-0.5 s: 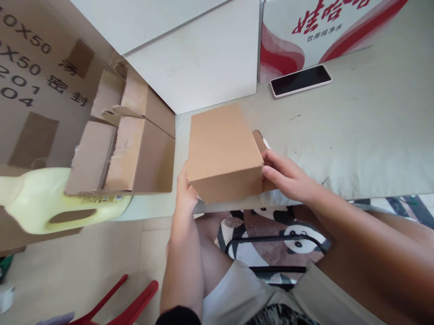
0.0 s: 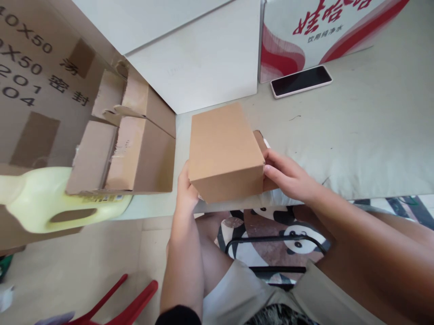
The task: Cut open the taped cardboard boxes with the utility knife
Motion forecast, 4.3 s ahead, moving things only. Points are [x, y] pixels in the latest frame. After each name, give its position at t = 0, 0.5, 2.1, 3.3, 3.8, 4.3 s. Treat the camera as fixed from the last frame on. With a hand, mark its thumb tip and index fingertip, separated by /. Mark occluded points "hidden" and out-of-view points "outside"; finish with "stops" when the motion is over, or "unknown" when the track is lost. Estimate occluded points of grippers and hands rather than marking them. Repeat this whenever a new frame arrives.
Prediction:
right hand: [258, 167]/[260, 170] [260, 166]/[259, 164] stops

